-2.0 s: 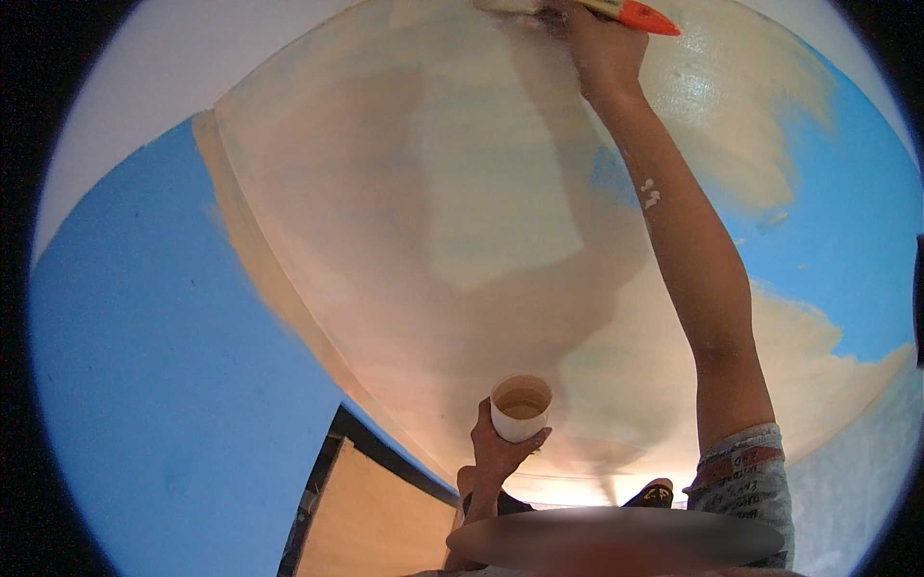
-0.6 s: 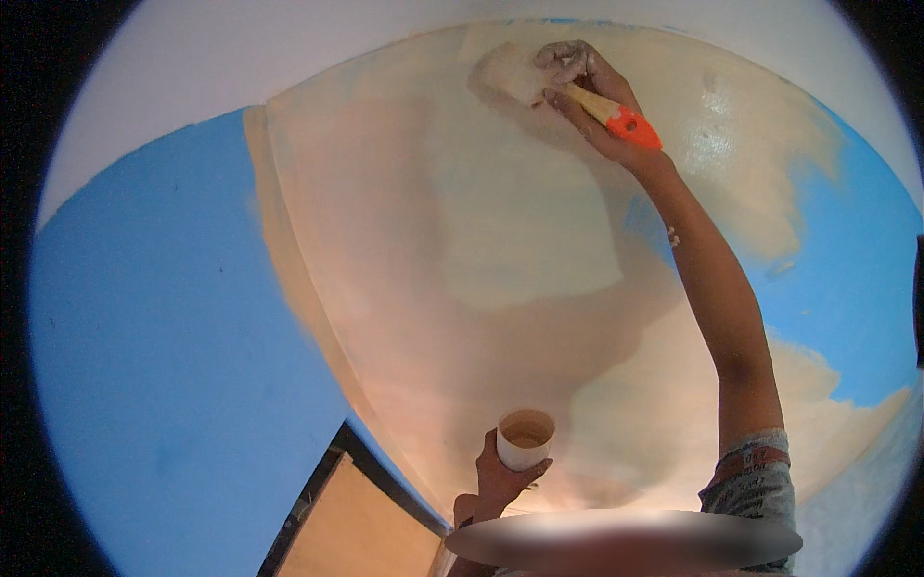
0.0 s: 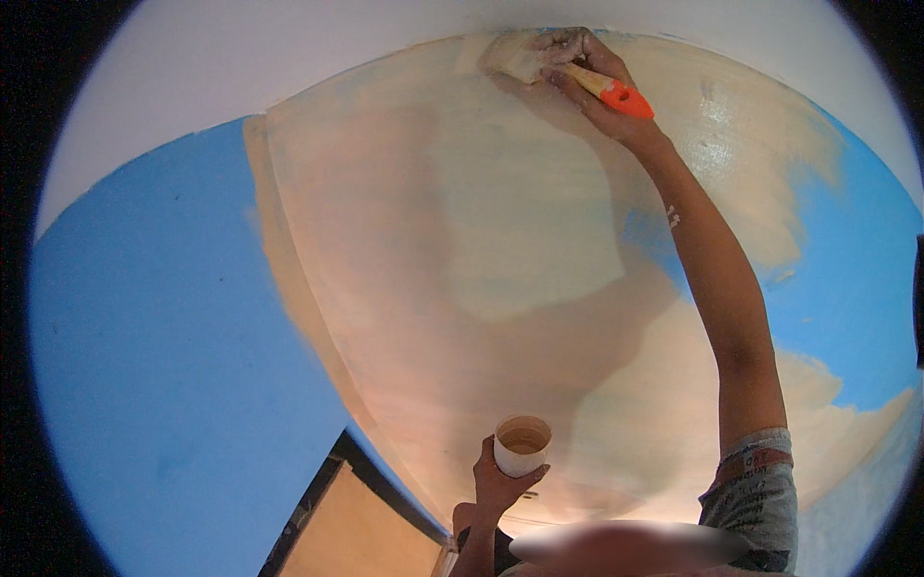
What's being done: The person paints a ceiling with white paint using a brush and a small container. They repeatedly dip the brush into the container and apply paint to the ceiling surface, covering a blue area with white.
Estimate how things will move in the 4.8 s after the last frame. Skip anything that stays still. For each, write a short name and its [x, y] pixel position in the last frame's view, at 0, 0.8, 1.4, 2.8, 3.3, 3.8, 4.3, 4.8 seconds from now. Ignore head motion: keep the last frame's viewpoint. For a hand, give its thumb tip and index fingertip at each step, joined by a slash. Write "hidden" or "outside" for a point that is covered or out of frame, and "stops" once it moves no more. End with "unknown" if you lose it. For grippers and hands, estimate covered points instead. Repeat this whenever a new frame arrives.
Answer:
orange-tipped paintbrush: [567, 72] [589, 68] [606, 61] [675, 86] [533, 127] [492, 117] [502, 113] [505, 108]
right hand: [548, 73]/[550, 61] [568, 66]/[570, 52] [586, 57]/[589, 45] [635, 95]/[656, 76] [536, 114]/[519, 95] [495, 113]/[476, 98] [499, 111]/[479, 92] [501, 109]/[481, 88]

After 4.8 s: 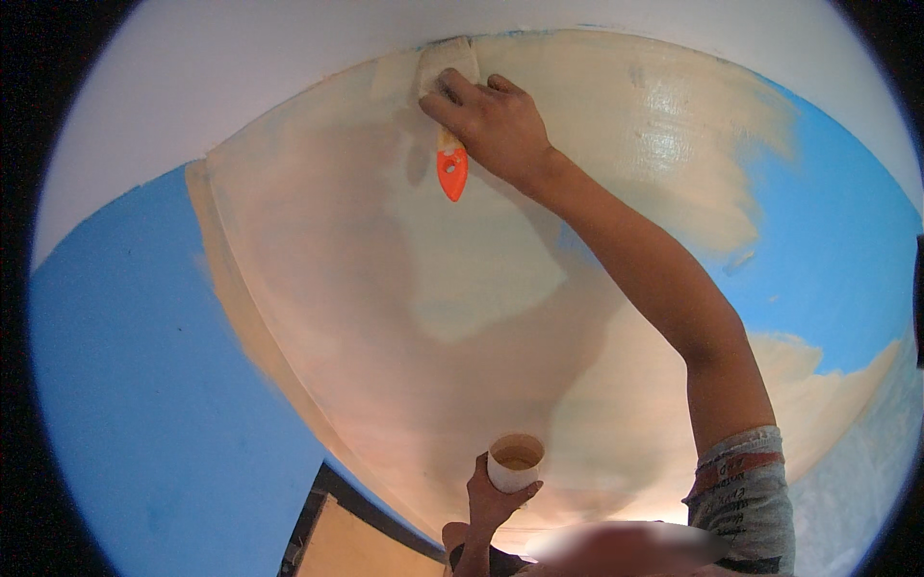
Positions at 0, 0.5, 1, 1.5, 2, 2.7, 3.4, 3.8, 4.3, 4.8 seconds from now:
orange-tipped paintbrush: [452, 121] [471, 118] [479, 116] [486, 110] [502, 103] [520, 96] [540, 96] [573, 97] [553, 119] [507, 73]
right hand: [449, 123]/[427, 103] [477, 109]/[455, 93] [486, 106]/[466, 89] [490, 101]/[470, 80] [505, 97]/[489, 72] [534, 91]/[515, 63] [555, 90]/[536, 61] [589, 93]/[567, 61] [511, 113]/[523, 121] [472, 72]/[489, 84]

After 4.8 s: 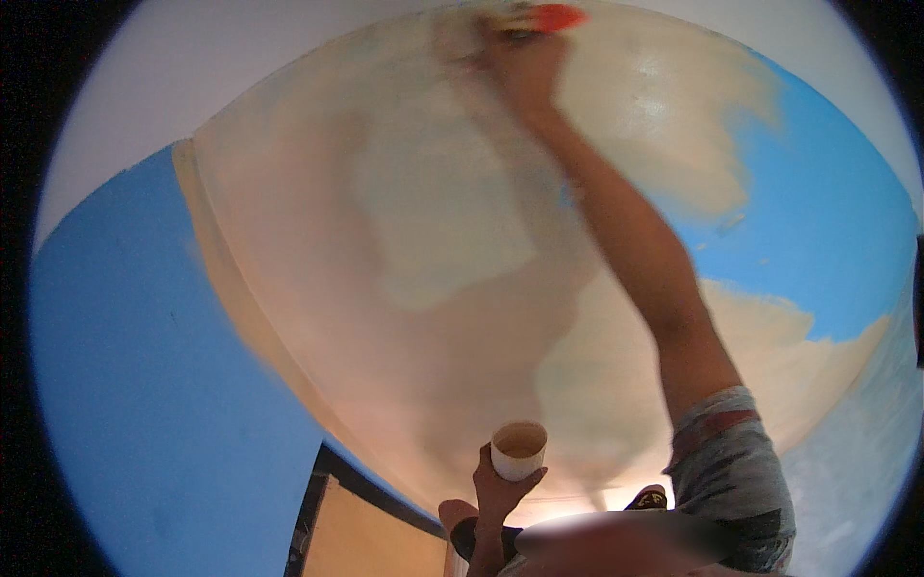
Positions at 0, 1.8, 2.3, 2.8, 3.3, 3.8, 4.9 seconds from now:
orange-tipped paintbrush: [513, 25] hidden hidden [696, 464] [629, 480] [624, 485] [589, 477]
small white paint cup: [518, 450] [534, 453] [529, 456] [546, 467] [517, 499] [532, 507] [520, 507]
left hand: [545, 467]/[503, 440] [553, 477]/[524, 445] [544, 479]/[516, 447] [561, 489]/[546, 455] [537, 515]/[520, 486] [545, 526]/[532, 493] [534, 525]/[520, 490]
right hand: [471, 24]/[492, 37] [528, 52]/[536, 44] [719, 123]/[725, 123] [701, 462]/[705, 457] [636, 477]/[632, 475] [629, 484]/[625, 479] [579, 482]/[580, 475]

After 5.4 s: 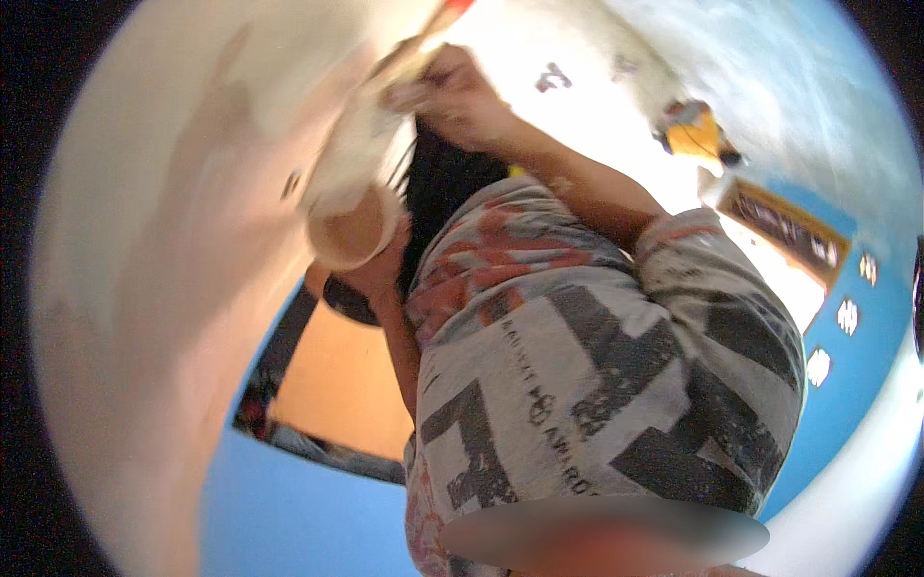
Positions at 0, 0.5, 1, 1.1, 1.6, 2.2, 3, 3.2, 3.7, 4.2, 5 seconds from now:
orange-tipped paintbrush: [387, 89] [396, 133] [358, 238] [360, 239] [380, 180] [380, 148] [423, 246] [417, 261] [411, 277] [386, 134] [427, 126]
small white paint cup: [354, 225] [363, 205] [378, 216] [378, 215] [372, 210] [344, 214] [354, 227] [347, 228] [329, 233] [337, 238] [344, 231]
left hand: [415, 212]/[334, 201] [405, 205]/[319, 198] [412, 211]/[332, 204] [414, 213]/[336, 202] [411, 213]/[329, 206] [390, 215]/[306, 218] [396, 222]/[303, 228] [391, 221]/[298, 232] [374, 225]/[282, 241] [387, 229]/[288, 240] [390, 222]/[296, 231]
right hand: [398, 96]/[390, 93] [392, 175]/[368, 139] [373, 219]/[302, 226] [378, 224]/[314, 231] [381, 202]/[321, 178] [375, 173]/[357, 148] [449, 255]/[425, 243] [443, 281]/[421, 255] [437, 295]/[418, 278] [386, 139]/[390, 98] [425, 141]/[433, 107]

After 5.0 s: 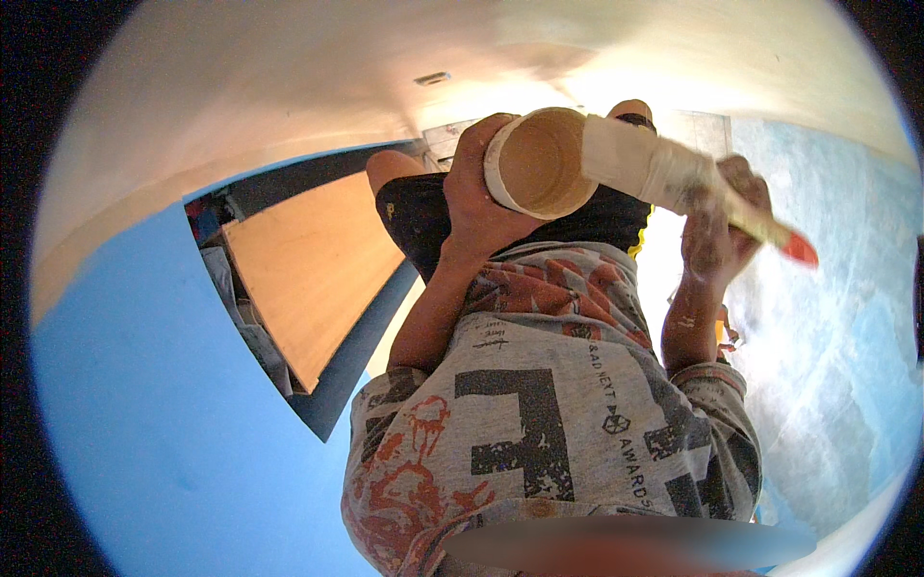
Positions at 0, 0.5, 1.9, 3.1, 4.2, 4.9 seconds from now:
orange-tipped paintbrush: [696, 185] [615, 239] [653, 175] [650, 172] [657, 182] [590, 159]
small white paint cup: [540, 163] [520, 148] [531, 169] [529, 162] [507, 147] [490, 133]
left hand: [569, 194]/[513, 120] [561, 187]/[483, 116] [575, 204]/[506, 123] [566, 194]/[506, 122] [541, 177]/[481, 121] [528, 155]/[467, 108]
right hand: [688, 190]/[708, 180] [630, 292]/[643, 264] [673, 170]/[681, 164] [663, 182]/[676, 169] [640, 201]/[659, 175] [567, 154]/[575, 121]

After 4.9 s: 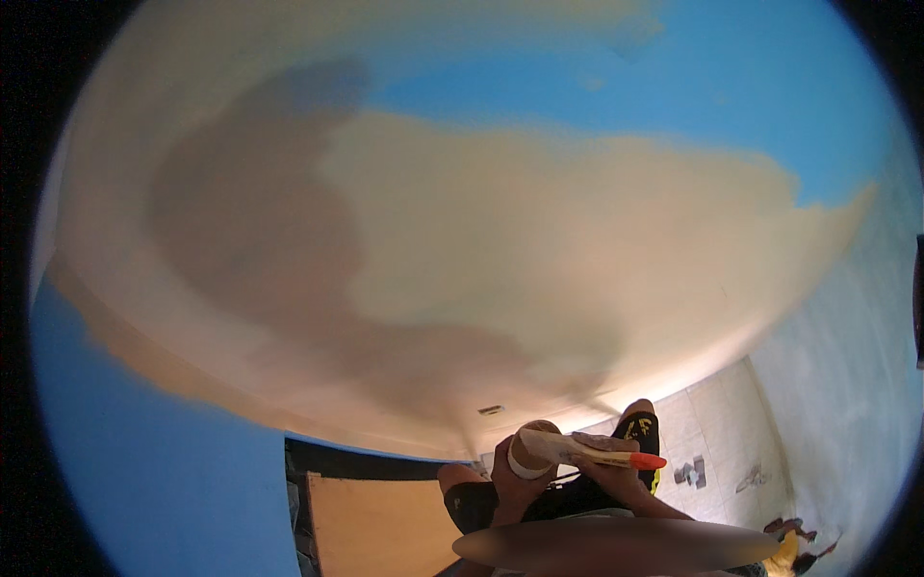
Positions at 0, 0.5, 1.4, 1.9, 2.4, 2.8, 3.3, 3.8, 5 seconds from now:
orange-tipped paintbrush: [592, 453] [592, 434] [488, 108] [716, 124] [460, 93] [747, 140] [452, 131] [631, 159] [567, 197]
small white paint cup: [533, 450] [532, 437] [489, 395] [519, 411] [505, 409] [520, 410] [506, 418] [527, 419] [518, 436]
left hand: [558, 461]/[519, 435] [555, 449]/[515, 424] [520, 410]/[473, 387] [545, 431]/[503, 400] [537, 426]/[491, 402] [545, 430]/[504, 402] [541, 432]/[494, 408] [549, 439]/[508, 411] [545, 454]/[504, 426]
right hand: [577, 454]/[580, 434] [571, 438]/[578, 427] [459, 110]/[469, 103] [692, 112]/[702, 109] [426, 99]/[440, 79] [718, 129]/[730, 132] [434, 128]/[443, 106] [586, 153]/[598, 149] [532, 193]/[541, 180]

